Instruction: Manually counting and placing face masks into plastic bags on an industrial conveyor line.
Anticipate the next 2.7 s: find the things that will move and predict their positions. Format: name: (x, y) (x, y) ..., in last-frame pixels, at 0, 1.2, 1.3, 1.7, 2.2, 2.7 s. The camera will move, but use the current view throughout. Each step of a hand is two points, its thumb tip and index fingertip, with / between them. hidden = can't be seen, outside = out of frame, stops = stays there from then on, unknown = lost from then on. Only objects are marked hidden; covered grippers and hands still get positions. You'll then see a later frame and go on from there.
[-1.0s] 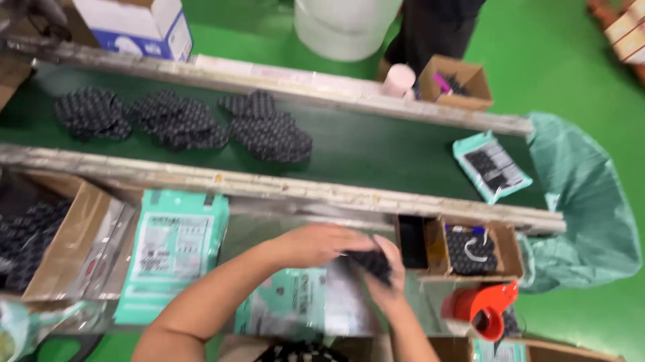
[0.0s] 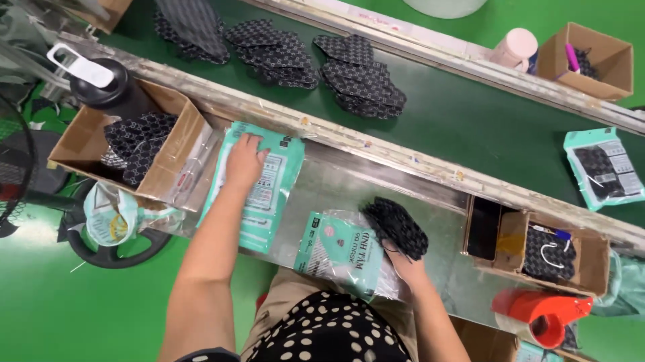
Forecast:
stack of black patterned face masks: (398, 227) (390, 224) (365, 239) (364, 247) (373, 254) (368, 245)
teal and clear plastic mask bag: (257, 183) (366, 233) (362, 232) (383, 250) (387, 259) (385, 249)
left hand: (267, 152)/(261, 140) (358, 200)/(356, 201) (368, 215)/(371, 216) (382, 230)/(376, 225) (382, 240)/(378, 237) (373, 224)/(375, 210)
right hand: (385, 244)/(387, 234) (383, 243)/(380, 233) (367, 256)/(366, 249) (385, 249)/(391, 237) (379, 244)/(378, 238) (405, 245)/(407, 243)

